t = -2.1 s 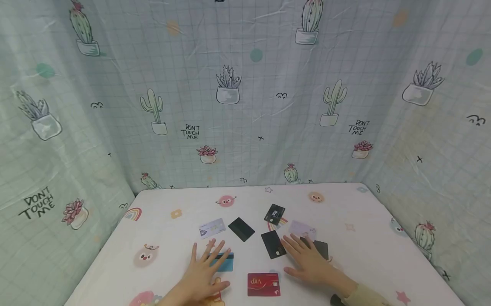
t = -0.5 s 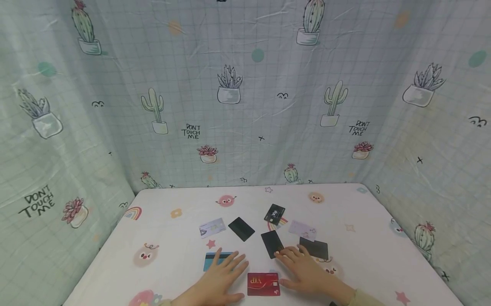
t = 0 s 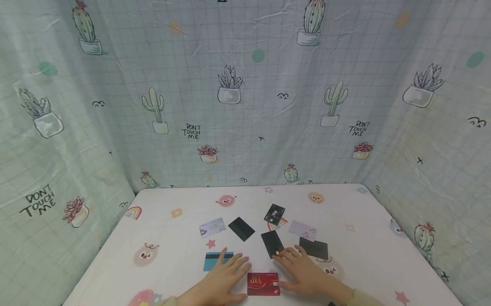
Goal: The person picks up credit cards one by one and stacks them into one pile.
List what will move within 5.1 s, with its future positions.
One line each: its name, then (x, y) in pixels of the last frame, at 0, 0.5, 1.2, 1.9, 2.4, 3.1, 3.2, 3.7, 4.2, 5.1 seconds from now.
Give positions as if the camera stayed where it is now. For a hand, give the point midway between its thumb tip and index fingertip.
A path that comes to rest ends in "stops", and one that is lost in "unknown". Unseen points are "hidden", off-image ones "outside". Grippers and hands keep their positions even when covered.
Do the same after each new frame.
right hand: (273, 271) (272, 276) (272, 283) stops

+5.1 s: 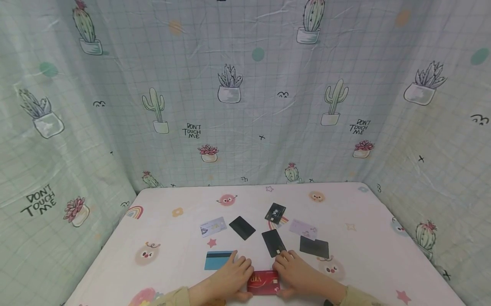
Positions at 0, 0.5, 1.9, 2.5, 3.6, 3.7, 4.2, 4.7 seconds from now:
red VIP card: (264, 282) (262, 277) (259, 267) (257, 264) (254, 257) stops
left hand: (253, 285) (251, 281) (247, 269) (246, 265) (242, 260) stops
right hand: (273, 283) (272, 279) (265, 268) (263, 264) (261, 258) stops

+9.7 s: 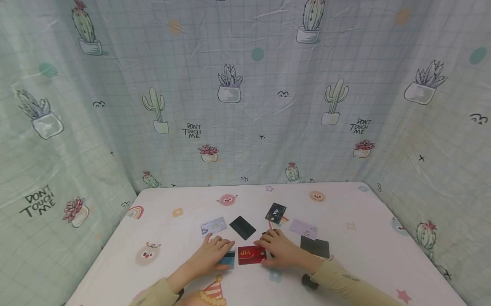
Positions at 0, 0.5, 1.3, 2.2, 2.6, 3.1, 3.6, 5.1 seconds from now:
left hand: (231, 256) (225, 259) (216, 263) stops
right hand: (256, 255) (252, 255) (242, 258) (234, 261) (231, 261) (230, 261) (230, 262) (226, 262)

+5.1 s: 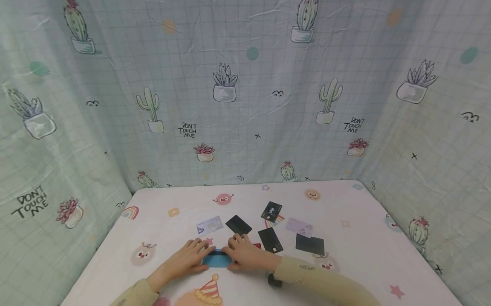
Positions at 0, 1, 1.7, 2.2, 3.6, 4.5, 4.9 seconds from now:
blue card with black stripe: (216, 258) (217, 259) (217, 258) (217, 258) (219, 257) (225, 258) (228, 258)
right hand: (222, 261) (224, 259) (223, 260) (223, 259) (226, 257) (232, 258) (235, 259)

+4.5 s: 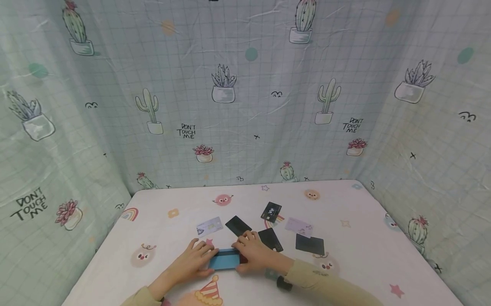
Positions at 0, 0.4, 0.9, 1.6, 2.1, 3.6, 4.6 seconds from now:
blue card with black stripe: (225, 258) (228, 259) (232, 260) (238, 258) (242, 258) (247, 250) (248, 252)
left hand: (215, 262) (218, 263) (222, 263) (227, 261) (231, 259) (236, 253) (237, 256)
right hand: (232, 259) (235, 260) (239, 259) (245, 258) (249, 258) (254, 250) (255, 252)

